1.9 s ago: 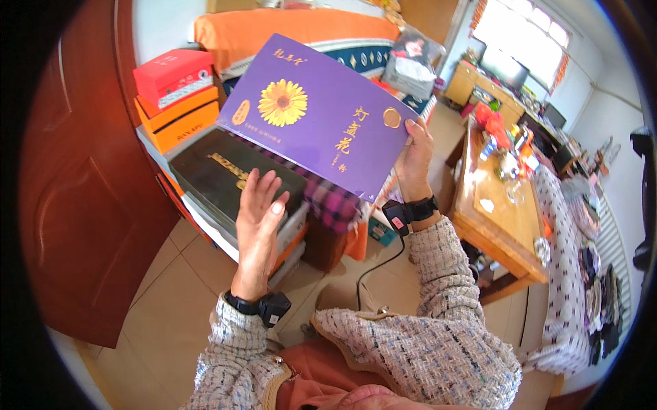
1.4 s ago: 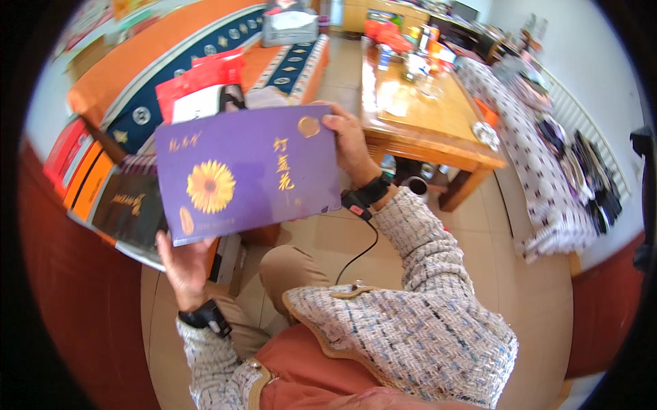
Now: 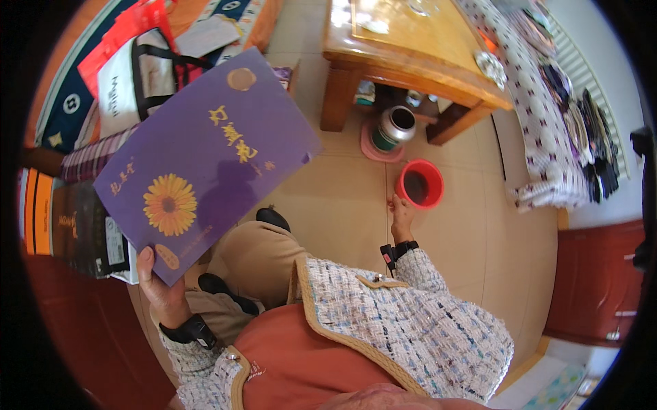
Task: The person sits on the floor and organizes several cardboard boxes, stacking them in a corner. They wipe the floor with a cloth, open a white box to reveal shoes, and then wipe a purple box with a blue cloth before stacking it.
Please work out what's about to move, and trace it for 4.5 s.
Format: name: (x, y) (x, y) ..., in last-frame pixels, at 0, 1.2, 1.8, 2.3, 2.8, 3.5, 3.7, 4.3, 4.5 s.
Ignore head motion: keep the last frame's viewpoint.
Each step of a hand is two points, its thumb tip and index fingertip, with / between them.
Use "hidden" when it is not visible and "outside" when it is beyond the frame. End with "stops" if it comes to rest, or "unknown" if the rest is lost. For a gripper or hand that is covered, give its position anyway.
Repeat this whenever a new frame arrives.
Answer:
purple box with yellow flower: (205, 164) (86, 244) (101, 340) (131, 336) (142, 362) (132, 340) (124, 334) (112, 324) (110, 328)
blue cloth: hidden hidden hidden (235, 325) (235, 325) (277, 307) (280, 305) (229, 287) (192, 267)
left hand: (141, 252)/(146, 227) (114, 347)/(95, 345) (131, 385)/(127, 374) (152, 405)/(144, 394) (154, 407)/(147, 396) (155, 404)/(148, 393) (157, 402)/(149, 391) (151, 399)/(141, 382) (153, 405)/(143, 388)
right hand: (395, 194)/(390, 199) (344, 230)/(346, 234) (259, 139)/(262, 146) (175, 250)/(191, 245) (267, 278)/(264, 271) (275, 303)/(275, 306) (280, 305)/(279, 304) (216, 276)/(208, 276) (186, 257)/(177, 250)

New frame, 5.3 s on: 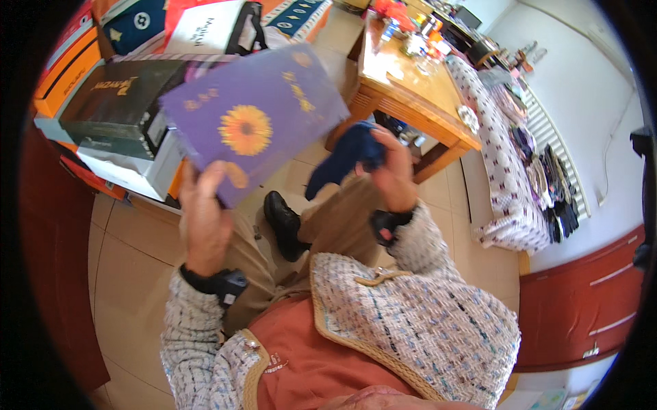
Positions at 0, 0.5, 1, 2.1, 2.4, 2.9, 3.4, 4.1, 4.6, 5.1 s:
purple box with yellow flower: (257, 118) (301, 127) (303, 125) (316, 134) (324, 135) (346, 162) (340, 169) (345, 174) stops
blue cloth: (349, 156) (354, 117) (302, 153) (290, 114) (284, 143) (296, 187) (400, 163) (429, 144) (410, 171) (310, 162)
left hand: (214, 167)/(213, 146) (276, 151)/(278, 141) (282, 149)/(281, 138) (289, 153)/(289, 142) (290, 160)/(290, 144) (284, 154)/(300, 161) (293, 162)/(298, 160) (294, 164)/(301, 165) stops
right hand: (375, 130)/(366, 121) (380, 99)/(376, 87) (319, 164)/(306, 142) (304, 123)/(288, 104) (306, 161)/(287, 142) (311, 210)/(298, 192) (404, 170)/(403, 151) (426, 155)/(427, 138) (417, 157)/(411, 147) (321, 188)/(312, 168)

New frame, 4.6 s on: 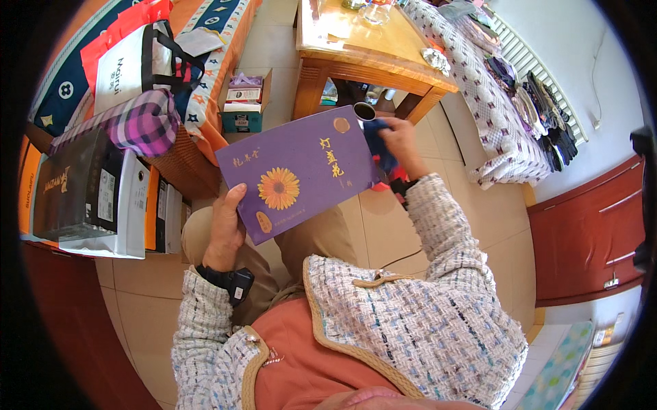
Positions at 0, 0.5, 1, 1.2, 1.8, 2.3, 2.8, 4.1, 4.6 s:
purple box with yellow flower: (298, 172) (300, 174) (299, 174) (274, 162) hidden hidden hidden hidden hidden
blue cloth: (378, 141) (255, 174) (378, 126) (393, 163) (326, 133) (321, 136) (335, 134) (348, 127) (340, 125)
left hand: (239, 183)/(250, 176) (237, 184)/(250, 178) (245, 188)/(259, 180) (209, 188)/(229, 173) unknown
right hand: (380, 125)/(371, 115) (275, 201)/(257, 183) (383, 131)/(375, 121) (393, 140)/(386, 132) (335, 124)/(326, 120) (330, 128)/(321, 121) (344, 121)/(337, 113) (350, 111)/(346, 105) (340, 108)/(333, 101)

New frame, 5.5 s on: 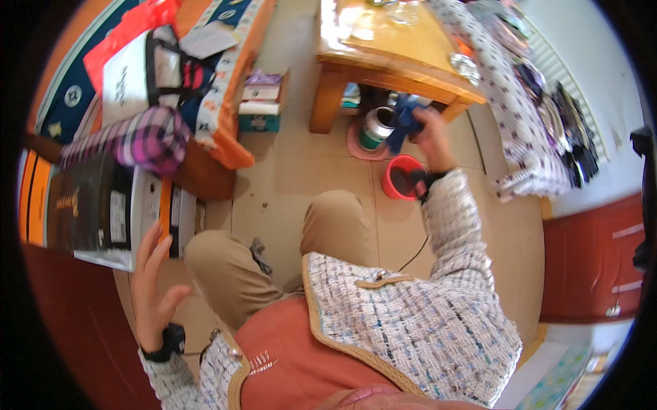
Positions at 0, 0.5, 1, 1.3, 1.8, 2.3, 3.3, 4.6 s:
blue cloth: (404, 120) (390, 46) stops
small dark scrap of debris: (264, 206) (264, 206) (264, 206) (264, 206) (265, 206) (266, 206) (294, 163) hidden
left hand: (195, 290)/(169, 238) (205, 275)/(185, 253) (185, 303)/(169, 290) (186, 299)/(173, 286) (178, 304)/(171, 293) (181, 303)/(175, 294) (183, 296)/(177, 285) (188, 286)/(183, 275)
right hand: (420, 109)/(416, 103) (304, 94)/(296, 92) (244, 203)/(242, 199) (268, 136)/(262, 132) (263, 206)/(265, 205) (272, 207)/(270, 203) (296, 166)/(298, 166) (279, 174)/(281, 168)

